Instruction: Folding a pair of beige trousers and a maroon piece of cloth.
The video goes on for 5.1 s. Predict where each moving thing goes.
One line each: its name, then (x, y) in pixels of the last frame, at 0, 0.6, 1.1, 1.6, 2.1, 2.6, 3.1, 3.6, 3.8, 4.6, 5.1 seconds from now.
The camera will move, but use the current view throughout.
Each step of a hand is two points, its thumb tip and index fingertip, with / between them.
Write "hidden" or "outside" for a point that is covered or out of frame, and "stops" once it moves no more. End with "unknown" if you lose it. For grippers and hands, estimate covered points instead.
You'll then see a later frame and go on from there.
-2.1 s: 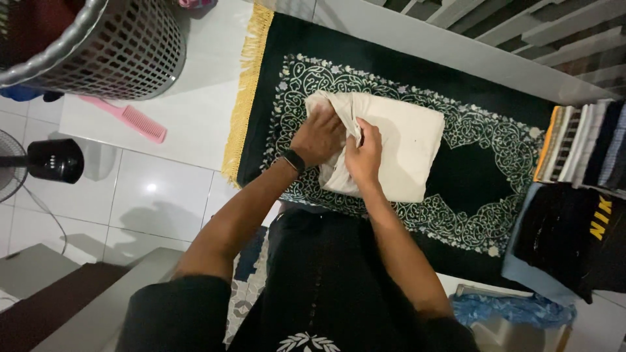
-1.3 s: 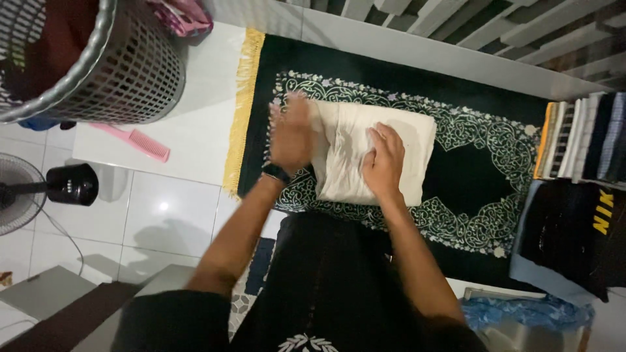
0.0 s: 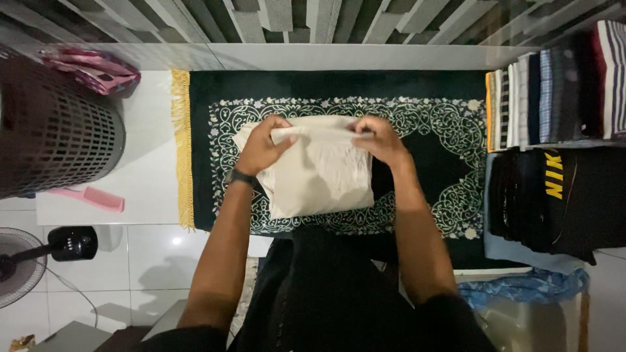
beige trousers: (315, 166) (316, 165) (318, 163) (318, 156) (317, 159) (308, 162) (249, 173) (296, 187) (322, 195) (575, 211) outside
left hand: (295, 138)/(290, 126) (292, 149)/(279, 160) (290, 138)/(278, 135) (327, 151)/(313, 117) (308, 139)/(277, 115) (324, 159)/(303, 136) (217, 162)/(239, 147) (242, 155)/(272, 148) (258, 152)/(288, 147) (436, 165)/(466, 165) (569, 189)/(553, 165)
right hand: (355, 143)/(359, 136) (358, 151)/(360, 152) (363, 145)/(369, 135) (327, 154)/(331, 132) (371, 131)/(385, 116) (337, 158)/(339, 149) (282, 167)/(295, 130) (367, 173)/(344, 158) (386, 187)/(358, 171) (613, 199)/(569, 183) outside

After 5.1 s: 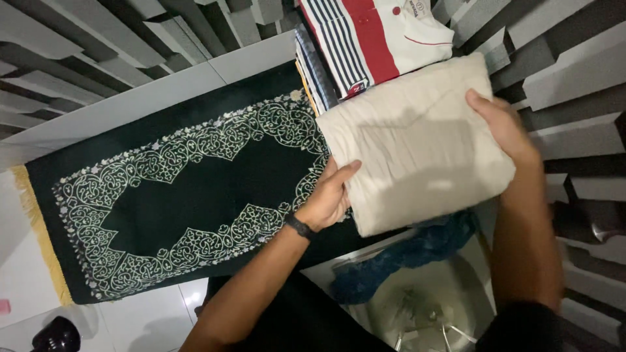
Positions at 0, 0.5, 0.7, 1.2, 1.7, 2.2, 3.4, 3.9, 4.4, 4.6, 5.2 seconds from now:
beige trousers: (416, 145) (406, 147) (420, 144) (405, 148) (420, 133) (410, 140) (436, 144) stops
left hand: (358, 165)/(357, 140) (362, 157)/(359, 143) (366, 155)/(346, 127) (382, 174)/(361, 131) (384, 158)/(373, 115) (356, 175)/(342, 137) unknown
right hand: (467, 92)/(450, 99) (457, 94)/(459, 110) (446, 117)/(467, 84) (410, 121)/(418, 88) (389, 150)/(382, 125) (413, 132)/(423, 99) (172, 250)/(171, 244) outside outside outside outside

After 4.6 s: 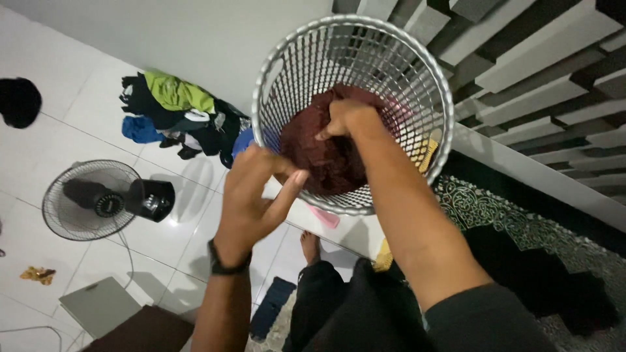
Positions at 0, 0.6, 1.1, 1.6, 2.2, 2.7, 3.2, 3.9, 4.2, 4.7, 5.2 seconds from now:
maroon cloth: (328, 142) (325, 146) (426, 70) outside outside outside outside (580, 276) (533, 272) (536, 277) (533, 286)
left hand: (302, 172)/(288, 176) (308, 114)/(299, 110) (344, 161)/(304, 49) outside outside outside outside (467, 298)/(473, 271) (546, 331)/(542, 297) (616, 324)/(597, 293) (549, 239)/(542, 236)
right hand: (323, 140)/(342, 118) (320, 147)/(335, 149) outside outside unknown

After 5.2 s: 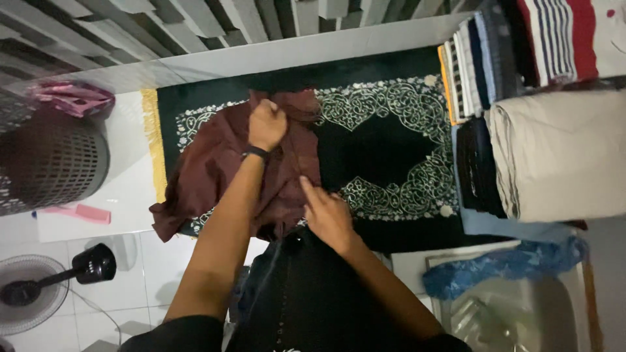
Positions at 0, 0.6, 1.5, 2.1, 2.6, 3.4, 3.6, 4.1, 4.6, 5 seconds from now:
maroon cloth: (249, 166) (243, 168) (226, 170) (197, 139) (172, 32) (259, 114) (247, 126) (264, 128) (256, 127) (237, 205)
left hand: (279, 110)/(275, 111) (217, 149)/(217, 159) (143, 171)/(142, 166) outside outside (179, 149)/(185, 152) (120, 180)/(113, 181) (220, 152)/(219, 151) (166, 211)/(161, 221) (67, 334)/(62, 314)
right hand: (306, 206)/(305, 179) (306, 194)/(302, 186) (321, 135)/(318, 131) outside outside (422, 101)/(429, 99) (444, 107)/(455, 101) (459, 102)/(468, 99) (475, 88)/(482, 86) (466, 100)/(472, 90)

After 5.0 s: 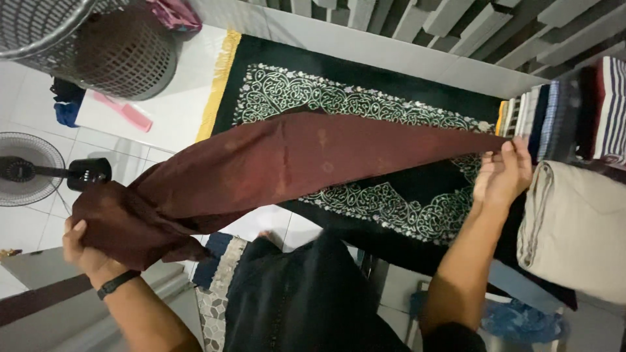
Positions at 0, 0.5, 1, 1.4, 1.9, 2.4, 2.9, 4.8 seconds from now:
maroon cloth: (279, 164) (248, 169) (245, 163) (264, 161) (285, 162) (289, 160) (283, 158) (198, 191)
left hand: (83, 225)/(84, 206) (66, 147)/(55, 153) (33, 119)/(22, 124) (37, 121)/(35, 119) (35, 133)/(37, 130) (39, 135)/(52, 124) (33, 144)/(42, 137) outside
right hand: (510, 145)/(518, 138) (521, 186)/(526, 170) (526, 175)/(536, 167) (512, 156)/(528, 147) (502, 162)/(519, 148) (519, 167)/(526, 160) (540, 151)/(537, 155) unknown

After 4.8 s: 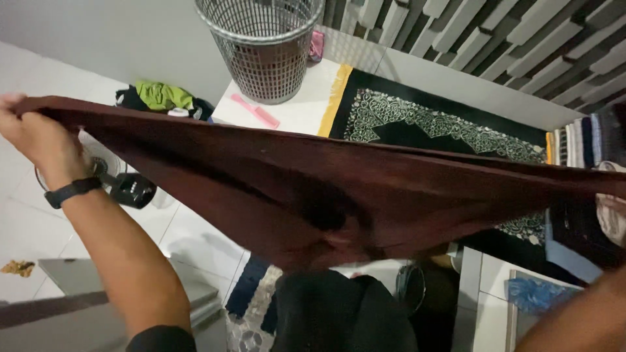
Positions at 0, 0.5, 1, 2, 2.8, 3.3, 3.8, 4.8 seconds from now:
maroon cloth: (328, 196) (349, 185) (357, 190) (346, 173) (359, 152) (381, 152) (380, 145) (368, 171)
left hand: (41, 118)/(26, 97) (66, 95)/(53, 66) (67, 56)/(57, 31) (90, 35)/(87, 11) outside outside outside (62, 20)/(72, 17)

